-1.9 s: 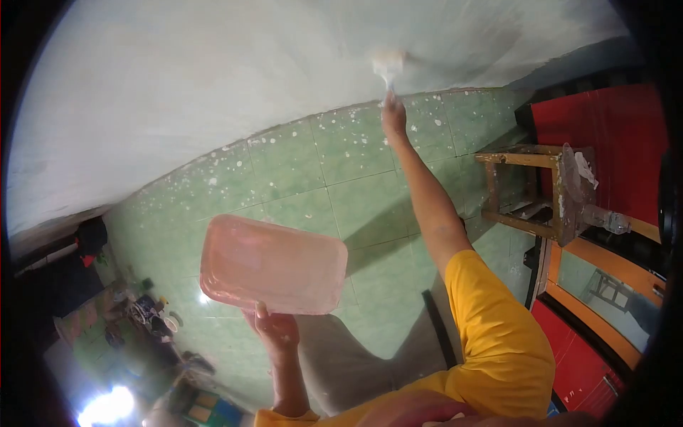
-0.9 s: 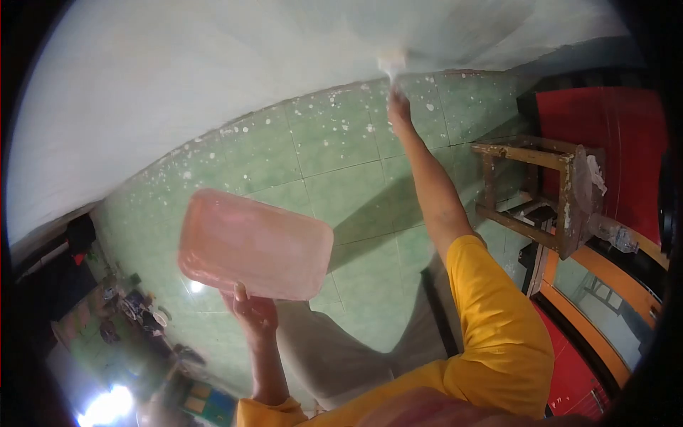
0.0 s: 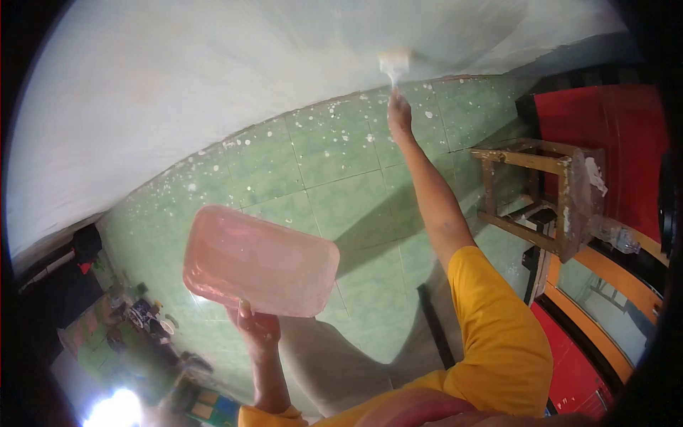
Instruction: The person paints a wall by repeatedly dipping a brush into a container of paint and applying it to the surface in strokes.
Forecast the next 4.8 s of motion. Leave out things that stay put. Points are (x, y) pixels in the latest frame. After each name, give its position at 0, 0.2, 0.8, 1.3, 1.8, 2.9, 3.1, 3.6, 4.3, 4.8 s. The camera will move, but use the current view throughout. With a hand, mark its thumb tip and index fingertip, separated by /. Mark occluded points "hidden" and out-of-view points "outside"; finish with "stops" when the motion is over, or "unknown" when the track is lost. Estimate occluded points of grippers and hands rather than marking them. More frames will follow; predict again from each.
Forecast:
pink plastic container: (260, 262) (271, 256) (249, 287) (263, 257) (207, 320) (167, 333) (189, 301) (141, 325) hidden hidden
blue-handled paintbrush: (395, 78) (391, 96) (406, 16) (378, 98) outside (327, 23) (351, 76) (360, 130) hidden hidden
left hand: (242, 310)/(225, 276) (275, 294)/(252, 275) (224, 331)/(221, 296) (253, 292)/(237, 273) (181, 367)/(178, 318) (153, 372)/(148, 331) (170, 335)/(171, 302) (126, 361)/(124, 310) unknown
right hand: (394, 90)/(392, 96) (389, 103)/(387, 115) (409, 42)/(400, 62) (378, 99)/(375, 113) (395, 17)/(385, 56) (325, 49)/(325, 72) (349, 91)/(349, 105) (379, 151)/(374, 155) unknown

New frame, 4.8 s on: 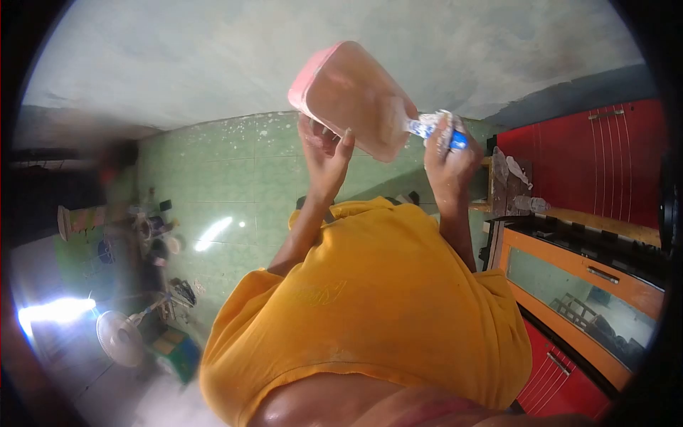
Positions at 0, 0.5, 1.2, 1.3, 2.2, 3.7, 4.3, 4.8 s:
pink plastic container: (352, 100) (335, 95) (333, 124) (335, 124) (330, 153) (315, 157) stops
blue-handled paintbrush: (414, 126) (437, 129) (409, 118) (400, 125) (386, 97) (377, 117) (388, 90) (378, 118)
left hand: (350, 131)/(318, 102) (327, 118)/(304, 104) (325, 135)/(306, 130) (330, 131)/(315, 128) (322, 161)/(315, 155) (312, 169)/(305, 159) (315, 172)/(306, 159) (316, 174)/(304, 162)
right hand: (437, 120)/(438, 124) (477, 130)/(461, 128) (410, 131)/(406, 132) (400, 134)/(397, 135) (387, 103)/(384, 105) (378, 120)/(373, 124) (387, 99)/(383, 102) (377, 120)/(375, 127)

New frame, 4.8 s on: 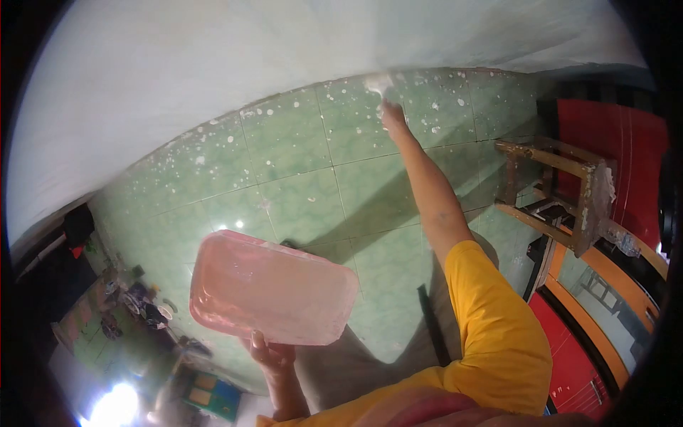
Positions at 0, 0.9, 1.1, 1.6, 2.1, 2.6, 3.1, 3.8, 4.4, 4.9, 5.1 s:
pink plastic container: (273, 288) (188, 399) outside hidden hidden hidden hidden hidden (134, 426) (149, 420) (142, 425)
blue-handled paintbrush: (382, 93) (381, 30) (382, 62) hidden hidden hidden hidden hidden hidden outside hidden
right hand: (382, 98)/(379, 110) (378, 52)/(370, 69) (383, 77)/(374, 95) unknown

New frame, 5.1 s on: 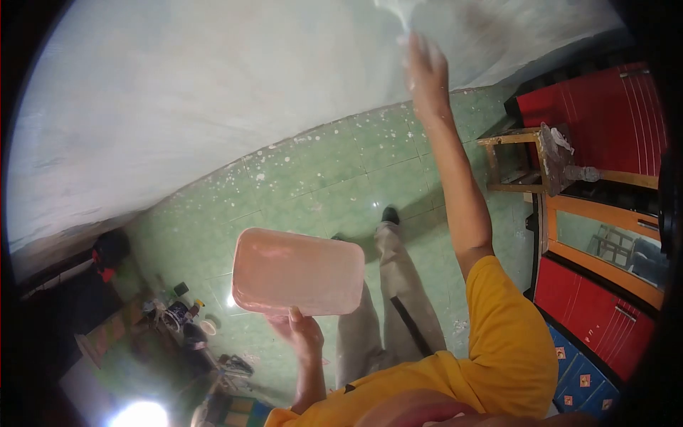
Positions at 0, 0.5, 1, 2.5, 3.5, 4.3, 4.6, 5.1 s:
pink plastic container: (298, 272) (307, 258) (302, 262) (249, 296) (227, 310) outside outside outside
blue-handled paintbrush: (406, 19) (380, 98) (405, 11) (330, 42) outside hidden (574, 420) (595, 360)
left hand: (289, 312)/(270, 286) (303, 291)/(278, 275) (293, 302)/(276, 277) (241, 332)/(224, 305) (222, 349)/(203, 315) outside outside outside
right hand: (412, 36)/(401, 49) (381, 101)/(377, 113) (410, 30)/(398, 46) (333, 47)/(334, 70) outside/(295, 4) unknown

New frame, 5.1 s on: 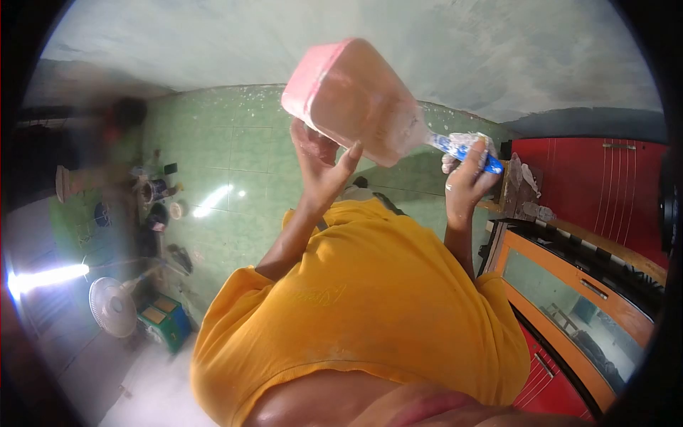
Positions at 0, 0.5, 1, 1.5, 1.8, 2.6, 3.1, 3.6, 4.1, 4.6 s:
pink plastic container: (351, 100) (323, 88) (227, 78) (205, 81) (194, 88) (197, 94) (194, 91) (191, 72) (172, 55) (166, 44)
blue-handled paintbrush: (433, 140) (435, 133) (354, 55) (334, 16) outside outside (340, 26) outside (327, 39) outside
left hand: (362, 146)/(311, 103) (316, 119)/(288, 96) (212, 103)/(205, 87) (186, 97)/(184, 87) (177, 105)/(176, 95) (179, 109)/(178, 99) (177, 106)/(174, 98) (172, 90)/(173, 82) (152, 70)/(156, 65) (145, 58)/(154, 49)
right hand: (476, 139)/(461, 144) (477, 141)/(461, 136) (374, 76)/(374, 70) (336, 21)/(332, 29) outside outside/(323, 4) (335, 34)/(333, 39) outside (324, 41)/(319, 50) outside

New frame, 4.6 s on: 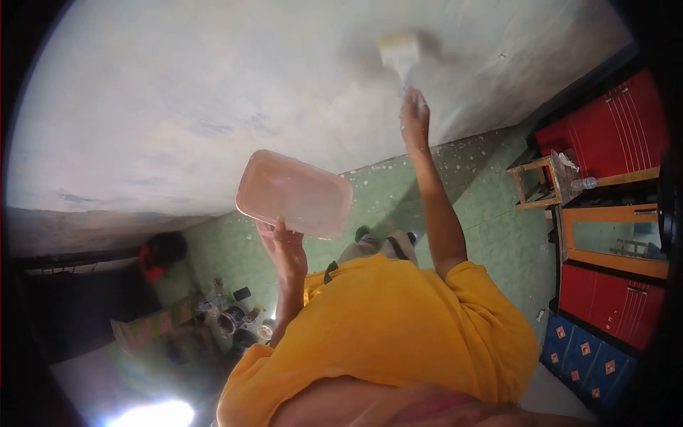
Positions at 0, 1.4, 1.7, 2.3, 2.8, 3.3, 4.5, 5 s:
pink plastic container: (295, 194) (398, 224) (441, 236) (435, 237) (404, 230) (307, 226) (302, 224) (296, 225)
blue-handled paintbrush: (403, 72) (478, 250) (481, 251) (478, 261) (474, 198) (410, 154) (378, 124) (368, 113)
left hand: (278, 221)/(268, 202) (390, 252)/(379, 219) (437, 264)/(406, 225) (433, 266)/(401, 230) (396, 254)/(370, 227) (297, 251)/(284, 233) (285, 242)/(275, 222) (279, 244)/(270, 224)
right hand: (410, 90)/(400, 99) (510, 263)/(508, 251) (493, 260)/(491, 251) (493, 258)/(493, 250) (512, 190)/(496, 192) (419, 168)/(416, 173) (379, 129)/(375, 140) (368, 129)/(366, 137)

